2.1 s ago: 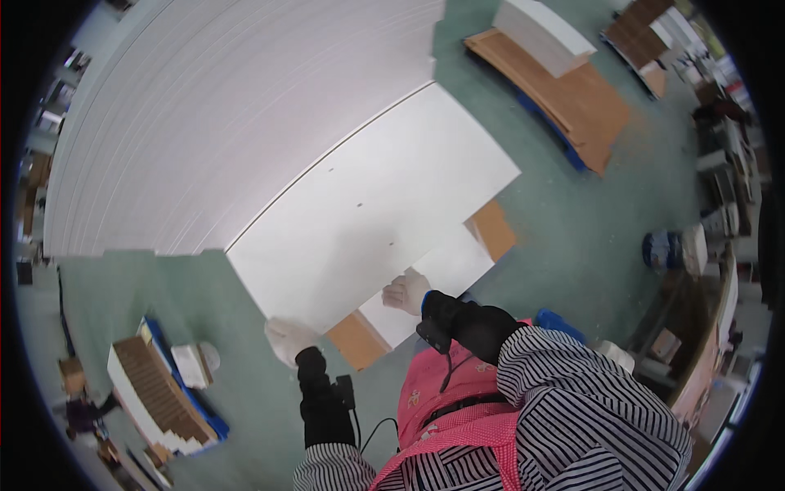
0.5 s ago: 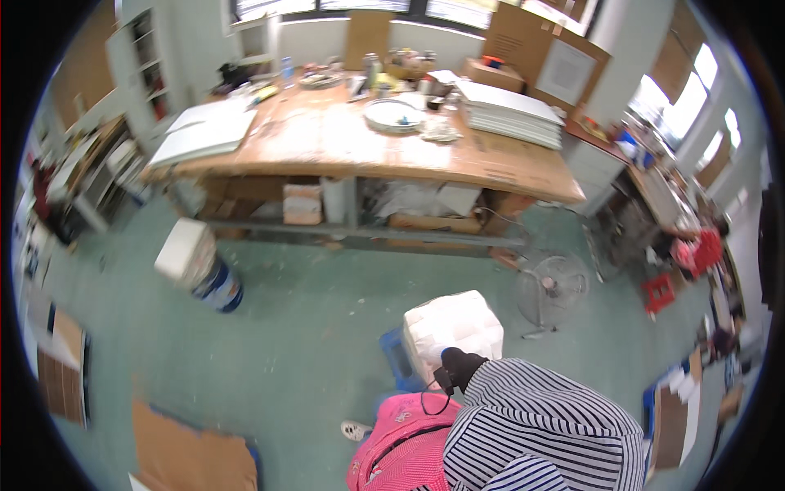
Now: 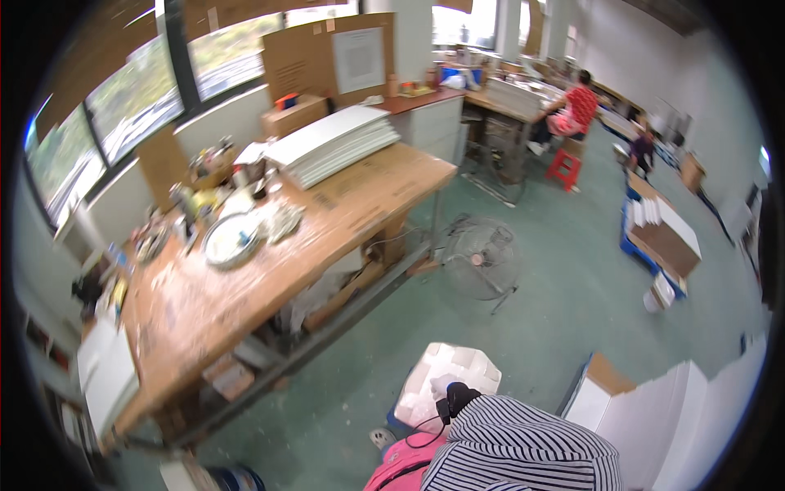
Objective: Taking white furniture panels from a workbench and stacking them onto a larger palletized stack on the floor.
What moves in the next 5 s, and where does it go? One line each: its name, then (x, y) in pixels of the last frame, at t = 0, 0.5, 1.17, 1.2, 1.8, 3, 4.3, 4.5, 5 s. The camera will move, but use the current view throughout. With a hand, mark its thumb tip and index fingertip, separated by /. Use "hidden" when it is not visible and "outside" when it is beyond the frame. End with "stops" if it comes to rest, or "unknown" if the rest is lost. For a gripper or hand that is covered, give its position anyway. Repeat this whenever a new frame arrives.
left hand: outside (335, 359)/(332, 365) (327, 249)/(328, 260) (327, 250)/(328, 260) (319, 250)/(317, 263) (315, 259)/(317, 277) (283, 163)/(283, 168) (282, 168)/(281, 174) (289, 154)/(289, 166)
right hand: (431, 381)/(433, 389) (438, 368)/(432, 375) (449, 317)/(441, 326) (450, 318)/(443, 327) (467, 280)/(463, 286) (472, 195)/(463, 202) (409, 104)/(413, 112) (392, 109)/(392, 116) (378, 114)/(382, 120)

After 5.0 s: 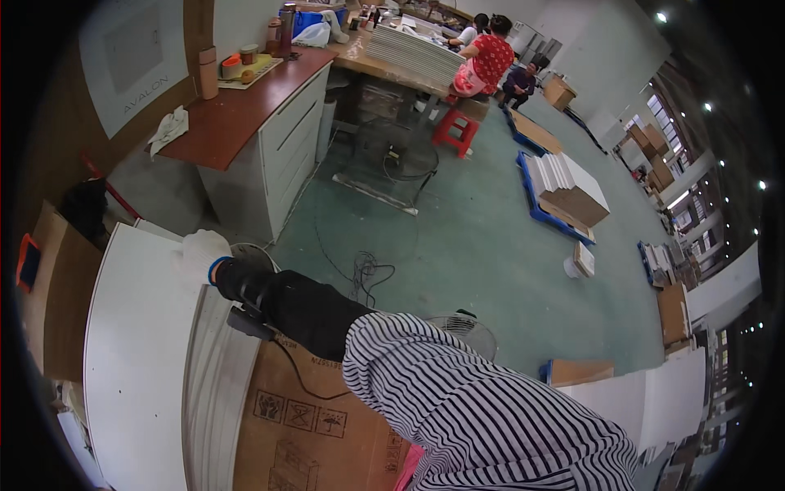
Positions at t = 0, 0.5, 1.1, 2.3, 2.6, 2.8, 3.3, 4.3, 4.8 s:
bundle of white panels: (137, 387) (176, 390) (213, 408) (331, 439) (332, 440) (344, 449) (348, 463) (335, 477) (343, 480)
right hand: (179, 251)/(196, 254) (218, 289)/(239, 289) (233, 236)/(243, 258) (370, 257)/(353, 256) (364, 280)/(355, 265) (397, 243)/(370, 236) (422, 227)/(374, 247) outside outside

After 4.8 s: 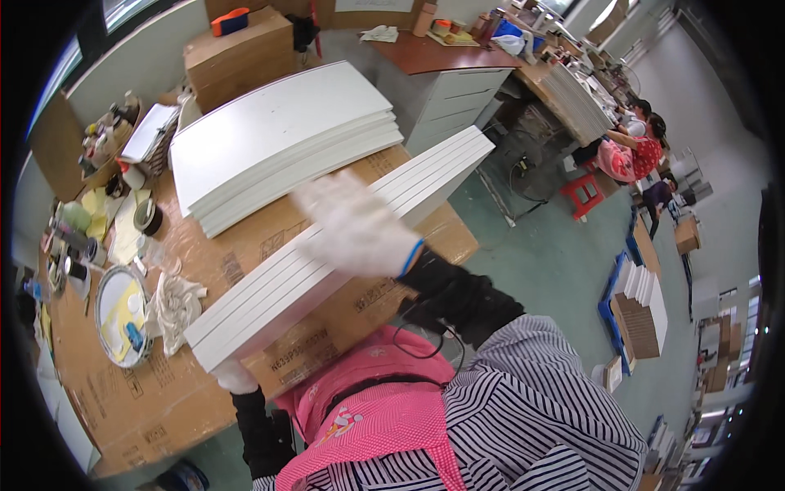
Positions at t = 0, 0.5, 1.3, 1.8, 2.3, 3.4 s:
bundle of white panels: (331, 255) (349, 242) (365, 223) (351, 285) (276, 313) outside
left hand: (215, 352)/(202, 340) (222, 320)/(209, 309) (225, 318)/(214, 308) (231, 317)/(237, 330) (205, 397)/(207, 381) outside
right hand: (310, 241)/(309, 191) (467, 129)/(462, 133) (480, 129)/(464, 132) (452, 166)/(448, 173) (367, 162)/(374, 165) unknown

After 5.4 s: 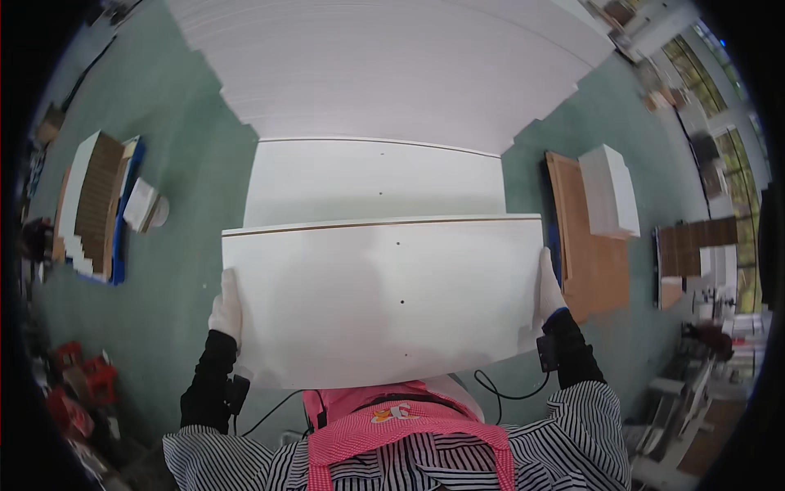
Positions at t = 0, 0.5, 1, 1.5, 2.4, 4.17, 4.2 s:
bundle of white panels: (395, 298) (382, 213) (375, 206) (384, 202) (390, 198) (357, 180) (357, 180)
left hand: (228, 271)/(237, 287) (232, 172)/(249, 193) (165, 182)/(176, 201) (214, 255)/(245, 243) (246, 203)/(255, 221) (272, 305)/(268, 296) (293, 305)/(290, 296)
right hand: (553, 251)/(525, 259) (527, 193)/(521, 219) (579, 186)/(568, 211) (540, 273)/(503, 257) (528, 223)/(515, 233) (457, 393)/(441, 393) (455, 397)/(439, 397)

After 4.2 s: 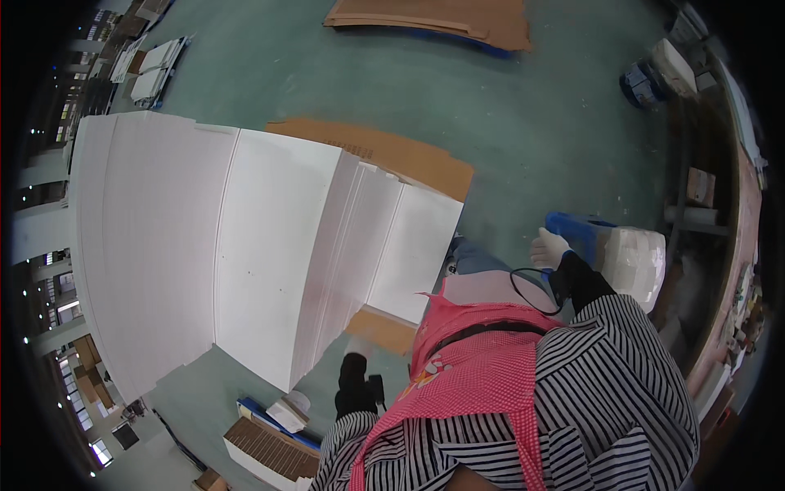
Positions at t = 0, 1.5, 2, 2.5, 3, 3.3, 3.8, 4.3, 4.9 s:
left hand: (373, 336)/(368, 333) (413, 121)/(398, 115) (685, 66)/(676, 60) (721, 242)/(716, 231) (739, 333)/(735, 329) (730, 378)/(727, 382) (718, 387)/(720, 379) (714, 386)/(716, 378) (720, 378)/(717, 374)
right hand: (542, 228)/(533, 244) (646, 196)/(640, 207) (674, 228)/(665, 238) (692, 267)/(681, 256) (690, 373)/(686, 363) (666, 468)/(664, 459) (646, 474)/(641, 475) (641, 478)/(633, 477) (632, 474)/(626, 466)

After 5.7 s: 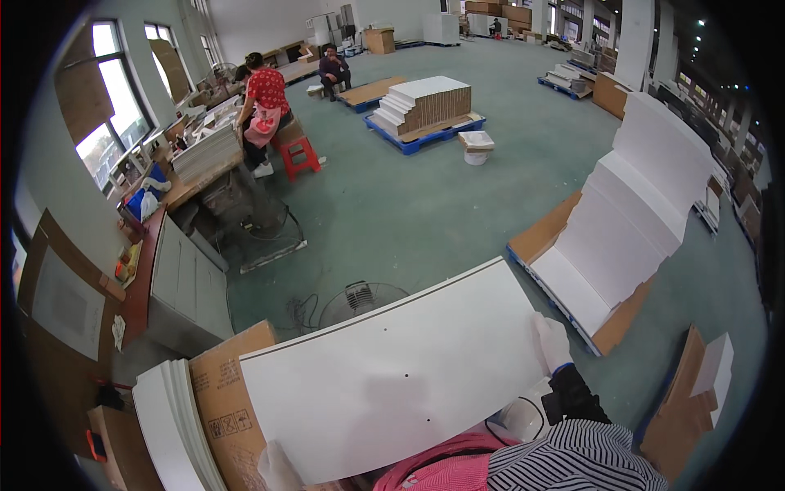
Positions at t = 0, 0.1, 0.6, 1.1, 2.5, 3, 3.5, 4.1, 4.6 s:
white panel with drilled holes: (405, 376) (430, 348) (564, 244) (619, 214) (645, 195) (639, 201) (634, 208) (642, 200) (637, 198)
left hand: (274, 444)/(281, 442) (289, 414)/(294, 413) (457, 218)/(450, 225) (548, 162)/(542, 167) (597, 154)/(590, 150) (591, 160)/(584, 159) unknown
right hand: (539, 316)/(540, 333) (559, 306)/(557, 324) (642, 294)/(631, 306) (674, 277)/(666, 289) (690, 234)/(692, 242) (681, 247)/(679, 252) stops

